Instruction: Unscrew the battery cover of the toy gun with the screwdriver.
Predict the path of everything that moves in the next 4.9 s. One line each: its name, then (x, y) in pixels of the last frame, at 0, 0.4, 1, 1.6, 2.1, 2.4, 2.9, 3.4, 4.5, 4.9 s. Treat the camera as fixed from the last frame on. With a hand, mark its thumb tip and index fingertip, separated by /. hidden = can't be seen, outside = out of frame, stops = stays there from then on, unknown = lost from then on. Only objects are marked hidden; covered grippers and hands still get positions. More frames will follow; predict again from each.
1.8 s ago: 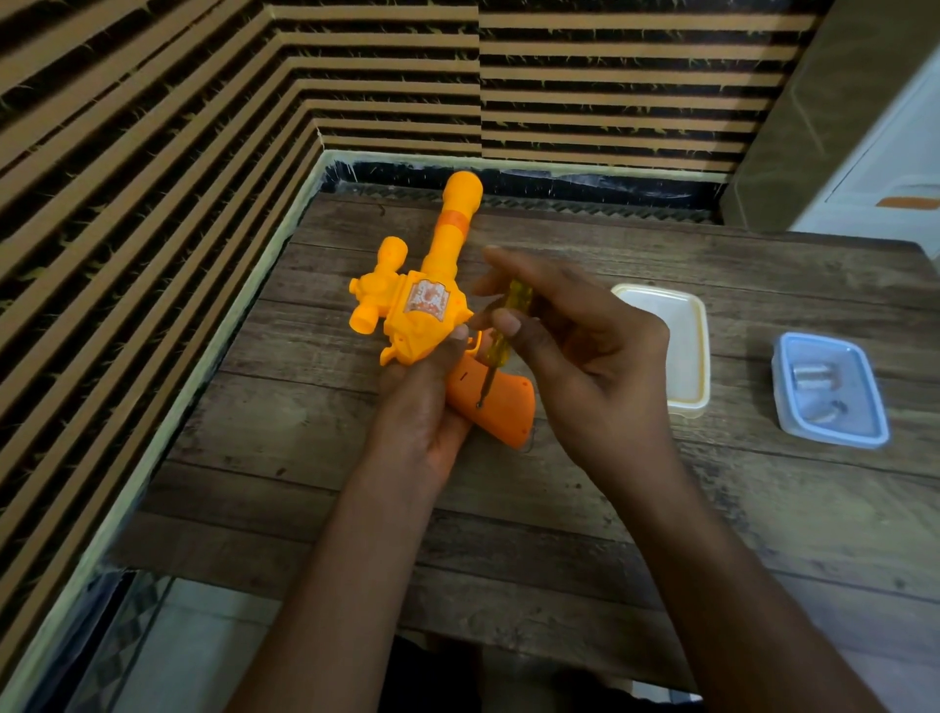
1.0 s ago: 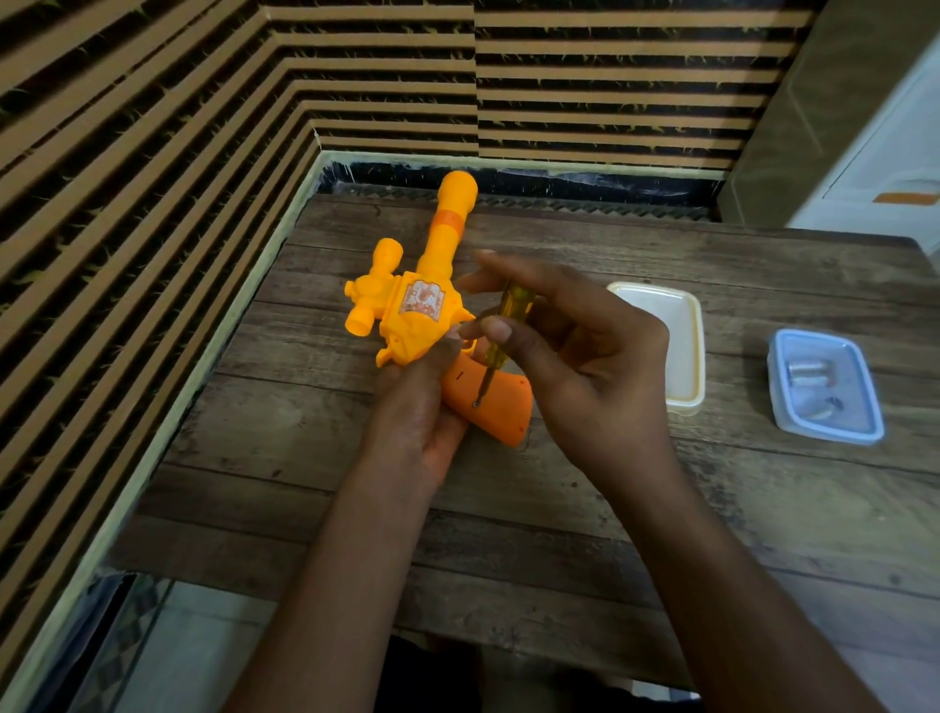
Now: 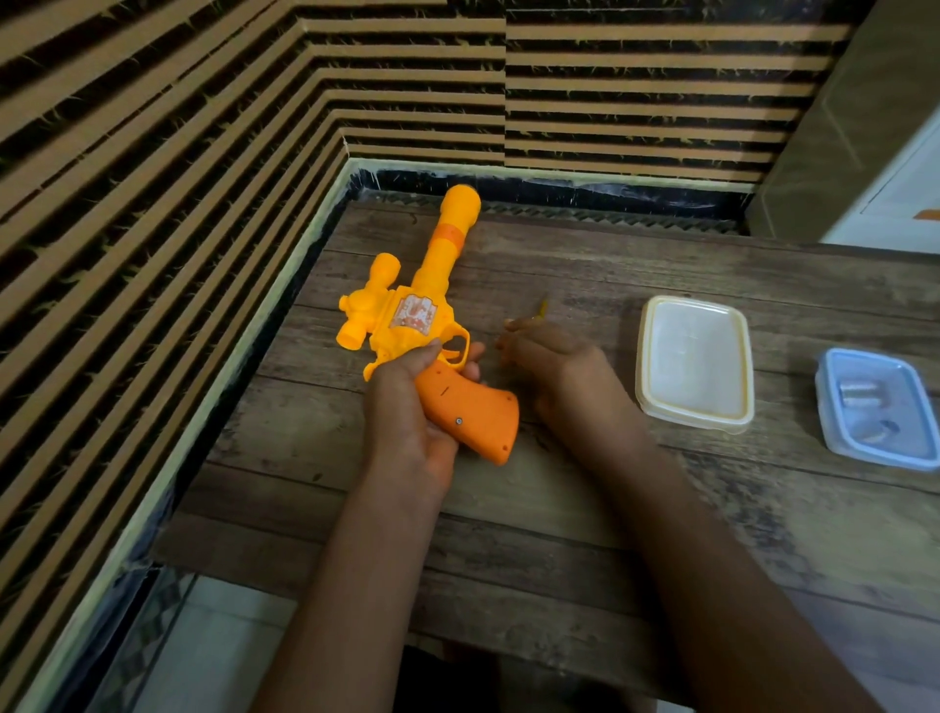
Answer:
orange toy gun: (413, 319) (411, 319) (449, 277) (515, 265) (546, 278) (550, 275) (543, 270) (546, 269) (551, 281) (488, 264)
yellow screwdriver: (542, 312) (537, 317) (569, 360) stops
orange battery cover: (468, 409) (463, 409) (484, 380) hidden hidden hidden hidden hidden hidden (508, 386)
small screw: (458, 420) (456, 423) (485, 386) hidden hidden hidden hidden hidden hidden hidden
left hand: (443, 346)/(449, 333) (431, 337)/(439, 328) (450, 308)/(463, 300) (526, 325)/(480, 299) (554, 330)/(512, 300) (555, 325)/(512, 297) (534, 322)/(517, 308) (532, 321)/(516, 300) (549, 335)/(520, 305) (485, 311)/(462, 306)
right hand: (527, 372)/(507, 358) (521, 392)/(510, 385) (512, 374)/(488, 369) (538, 408)/(504, 396) (523, 397)/(488, 377) (515, 406)/(490, 368) (501, 407)/(481, 365) (504, 400)/(488, 366) (518, 426)/(490, 380) (548, 397)/(541, 390)

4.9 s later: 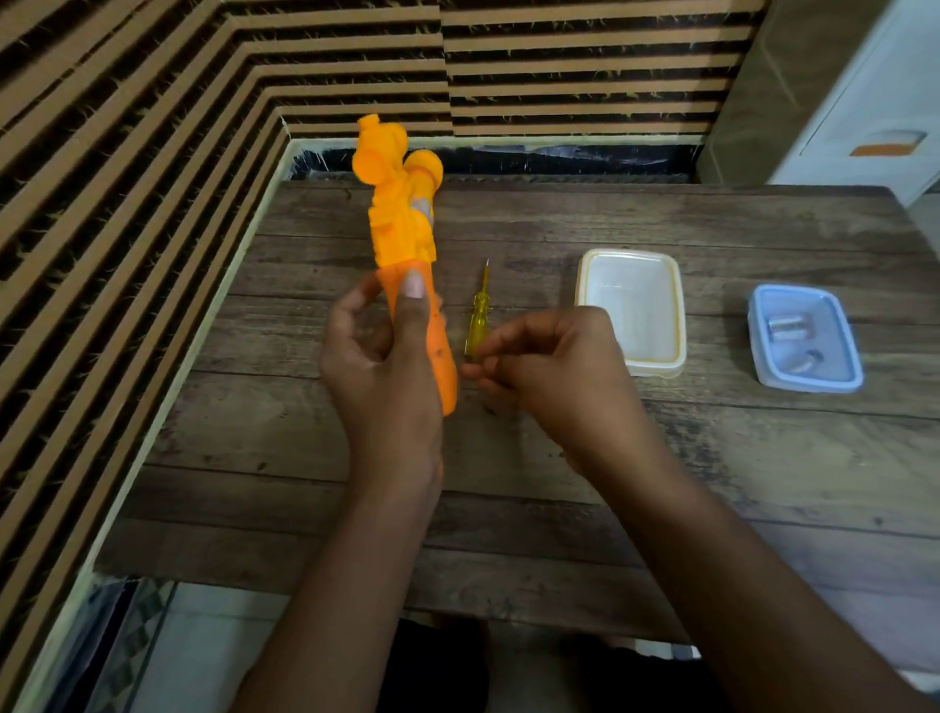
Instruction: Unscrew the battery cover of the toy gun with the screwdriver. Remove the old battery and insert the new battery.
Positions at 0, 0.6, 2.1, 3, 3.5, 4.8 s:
orange toy gun: (405, 229) (366, 274) (390, 279) (377, 268) (382, 273) (376, 277)
orange battery cover: (442, 353) (425, 374) (426, 361) (403, 368) (534, 381) hidden
left hand: (406, 278)/(388, 276) (352, 332)/(370, 316) (410, 314)/(413, 347) (401, 296)/(399, 359) (396, 301)/(406, 311) (387, 305)/(385, 308)
right hand: (483, 360)/(476, 354) (525, 468)/(549, 446) (451, 417)/(463, 387) (451, 398)/(443, 412) (529, 383)/(522, 375) (531, 402)/(535, 386)

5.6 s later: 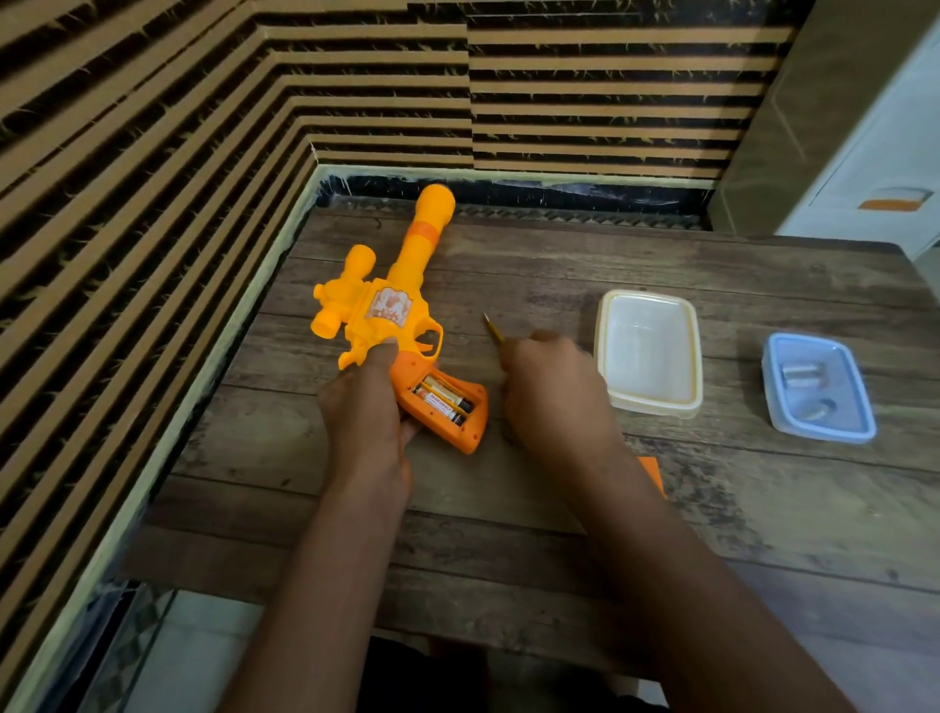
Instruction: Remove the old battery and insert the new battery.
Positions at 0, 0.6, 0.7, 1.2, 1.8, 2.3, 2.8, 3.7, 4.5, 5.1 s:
yellow screwdriver: (499, 337) (499, 345) (499, 348) (475, 363) (486, 369) (468, 326) (417, 291) (476, 315) (459, 342) (476, 319)
AA battery: (446, 393) (451, 390) (453, 393) (456, 393) (457, 395) (461, 393) (463, 392) (460, 388) (467, 335) (477, 343)
left hand: (390, 342)/(391, 340) (397, 339)/(400, 338) (413, 342)/(408, 336) (420, 343)/(412, 331) (426, 349)/(423, 340) (387, 340)/(409, 340) (386, 338)/(402, 341) (393, 340)/(406, 345) (390, 332)/(406, 334) (394, 324)/(412, 343)
right hand: (521, 375)/(516, 369) (504, 347)/(512, 331) (509, 347)/(511, 334) (503, 359)/(489, 360) (494, 367)/(469, 357) (481, 353)/(453, 325) (421, 293)/(389, 254) (478, 341)/(449, 286) (478, 349)/(483, 349) (468, 321)/(461, 308)

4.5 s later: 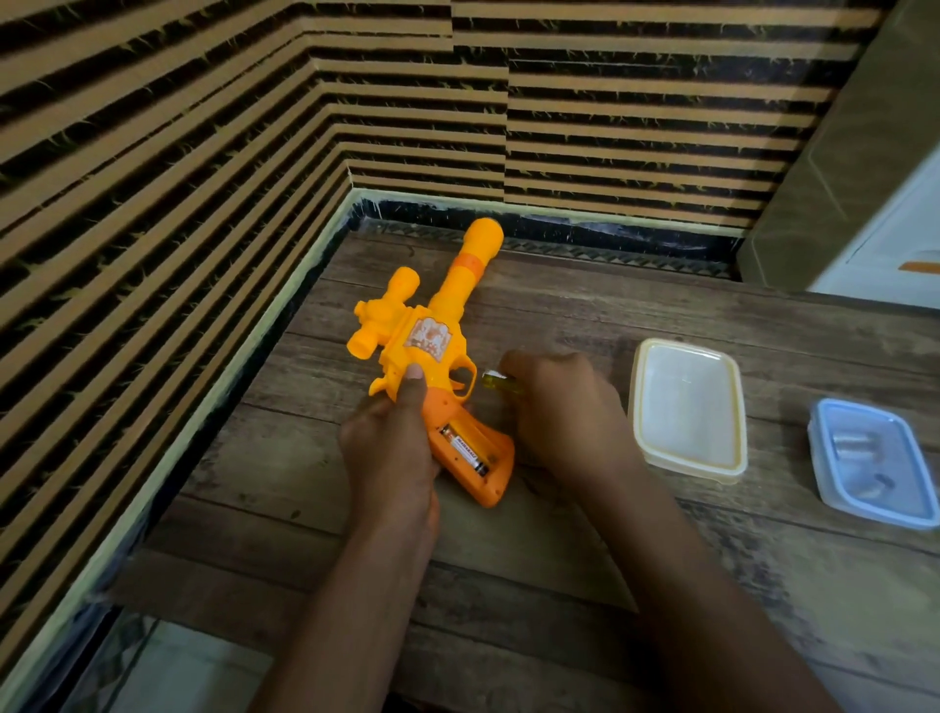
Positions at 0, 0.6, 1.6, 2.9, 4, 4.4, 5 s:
orange toy gun: (426, 343) (421, 333) (415, 337) (416, 341) (422, 320) (386, 328) (373, 330)
yellow screwdriver: (489, 382) (512, 362) (528, 408) (575, 392) (541, 376) (460, 354) (453, 355)
AA battery: (464, 450) (461, 446) (458, 445) (474, 450) (490, 416) (496, 409) (504, 396)
AA battery: hidden hidden hidden hidden (459, 445) (437, 442) (424, 438)
left hand: (419, 365)/(435, 369) (424, 359)/(441, 379) (420, 358)/(439, 386) (418, 368)/(419, 380) (427, 357)/(434, 362) (395, 359)/(408, 387) (385, 359)/(397, 380)
right hand: (508, 391)/(513, 390) (504, 363)/(496, 348) (553, 387)/(543, 339) (609, 385)/(630, 346) (523, 415)/(524, 415) (495, 384)/(464, 352) (460, 345)/(448, 334)

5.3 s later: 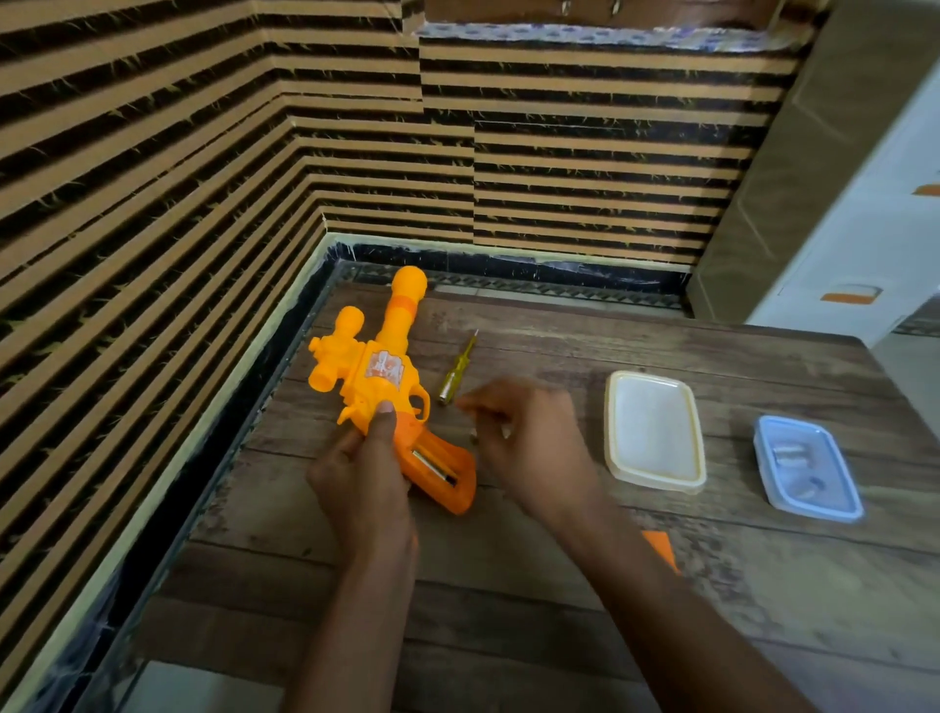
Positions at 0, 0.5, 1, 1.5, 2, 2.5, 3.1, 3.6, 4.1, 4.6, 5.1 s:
orange toy gun: (383, 372) (446, 353) (474, 361) (393, 366) (379, 407) (377, 417) stops
AA battery: (435, 468) (457, 463) (477, 458) (496, 454) (485, 453) stops
white plastic container: (654, 431) (654, 431) (654, 431) (654, 431) (654, 431) (654, 431) (654, 431) (598, 382) (585, 368) (577, 368) (560, 360)
translucent beige lid: (655, 426) (655, 426) (655, 426) (655, 426) (655, 426) (655, 426) (655, 426) (621, 374) (606, 350) (598, 353) (577, 343)
left hand: (388, 403)/(394, 394) (476, 392)/(444, 382) (512, 410)/(465, 382) (417, 408)/(408, 406) (408, 454)/(403, 465) (405, 437)/(400, 453) (563, 418)/(573, 424) (575, 382)/(586, 386) (581, 368)/(584, 363) (568, 361)/(576, 366) (545, 343)/(570, 348)
right hand: (490, 418)/(457, 407) (471, 471)/(444, 439) (453, 497)/(436, 461) (510, 461)/(505, 445) (502, 464)/(495, 447) (522, 459)/(510, 442) (580, 448)/(619, 394) (617, 389)/(616, 346) (630, 390)/(613, 370) (622, 387)/(606, 367) (621, 426)/(603, 365)

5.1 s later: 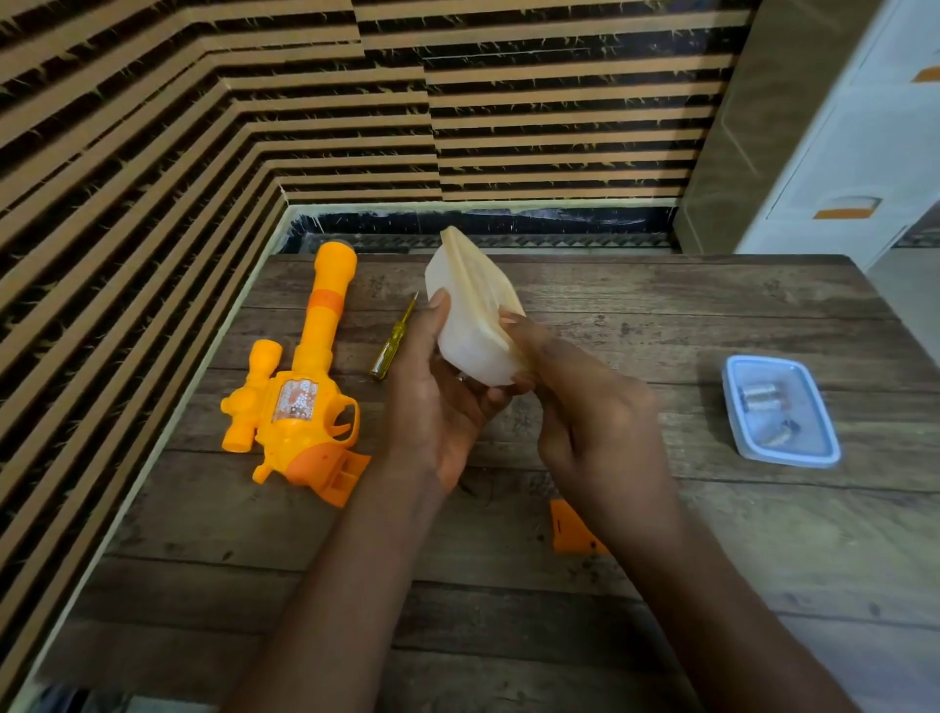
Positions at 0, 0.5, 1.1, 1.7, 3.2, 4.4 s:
white plastic container: (470, 316) (499, 321) (519, 331) (607, 370) stops
translucent beige lid: (488, 294) (512, 299) (522, 299) (594, 314) (530, 311) (480, 320)
left hand: (450, 297)/(495, 301) (471, 298)/(513, 308) (471, 300)/(508, 309) (540, 334)/(577, 345) (450, 358)/(448, 367) (467, 414)/(459, 367)
right hand: (556, 384)/(525, 317) (579, 372)/(543, 314) (618, 378)/(562, 306) (658, 344)/(639, 307) (576, 321)/(558, 313) (513, 350)/(508, 343)

